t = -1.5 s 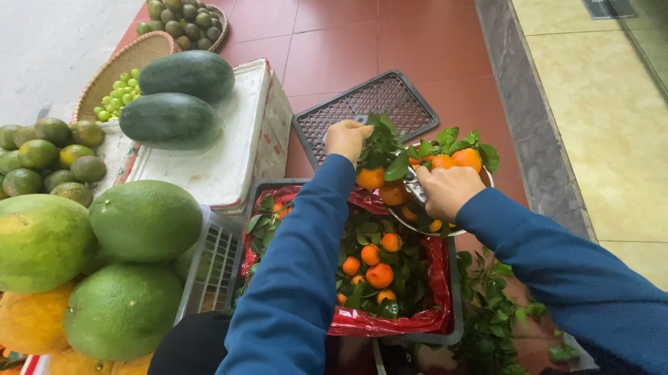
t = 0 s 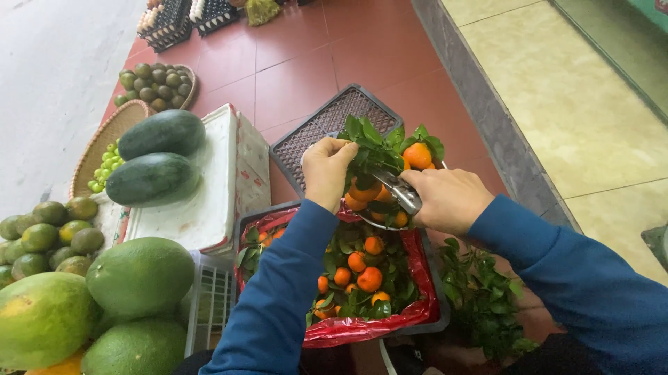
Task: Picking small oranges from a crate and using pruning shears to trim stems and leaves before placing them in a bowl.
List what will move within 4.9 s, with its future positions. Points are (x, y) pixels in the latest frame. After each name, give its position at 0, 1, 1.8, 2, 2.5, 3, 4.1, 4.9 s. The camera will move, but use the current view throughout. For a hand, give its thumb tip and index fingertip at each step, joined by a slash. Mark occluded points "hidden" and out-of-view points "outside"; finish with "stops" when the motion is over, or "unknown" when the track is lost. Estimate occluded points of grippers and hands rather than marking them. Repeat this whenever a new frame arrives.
metal pruning shears: (402, 193) (507, 251) (553, 321) (526, 333) (511, 322) (516, 323) (545, 353) (533, 341)
orange with dark leaves: (363, 190) (437, 226) (480, 284) (454, 272) (332, 147) (353, 153) (372, 166) (372, 166)
small orange with stem: (373, 245) (373, 245) (373, 245) (373, 245) (373, 245) (373, 245) (373, 245) (320, 235)
left hand: (353, 146)/(348, 144) (409, 236)/(394, 199) (477, 300)/(467, 262) (450, 291)/(443, 249) (342, 150)/(329, 134) (356, 151)/(359, 147) (391, 267)/(388, 263) (342, 237)/(325, 228)
right hand: (421, 218)/(404, 180) (490, 285)/(492, 225) (563, 326)/(530, 308) (534, 335)/(506, 323) (512, 323)/(495, 316) (517, 325)/(501, 317) (551, 351)/(529, 338) (537, 349)/(518, 329)

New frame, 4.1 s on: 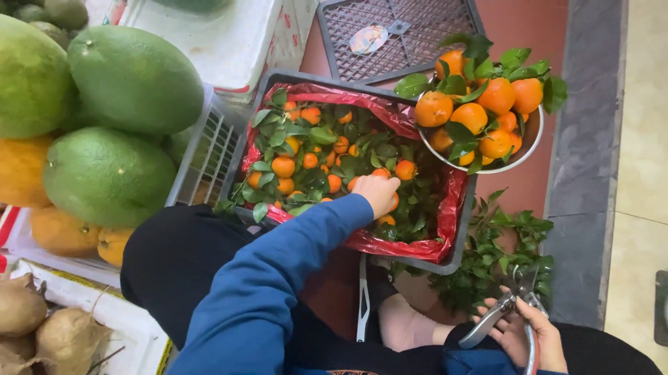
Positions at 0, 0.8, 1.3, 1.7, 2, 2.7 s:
metal pruning shears: (515, 303) (510, 291) (461, 270) (379, 203) (376, 197) (374, 197)
small orange with stem: (405, 170) (347, 134) (323, 142) (323, 158) (320, 158) (328, 154)
left hand: (390, 194)/(388, 190) (350, 149)/(333, 133) (340, 156)/(320, 141) (347, 171)/(329, 156) (348, 171)/(327, 157) (352, 169)/(327, 162)
right hand: (523, 303)/(501, 288) (514, 299)/(497, 279) (459, 291)/(443, 257) (365, 215)/(371, 212) (360, 210)/(367, 207) (359, 209)/(364, 201)

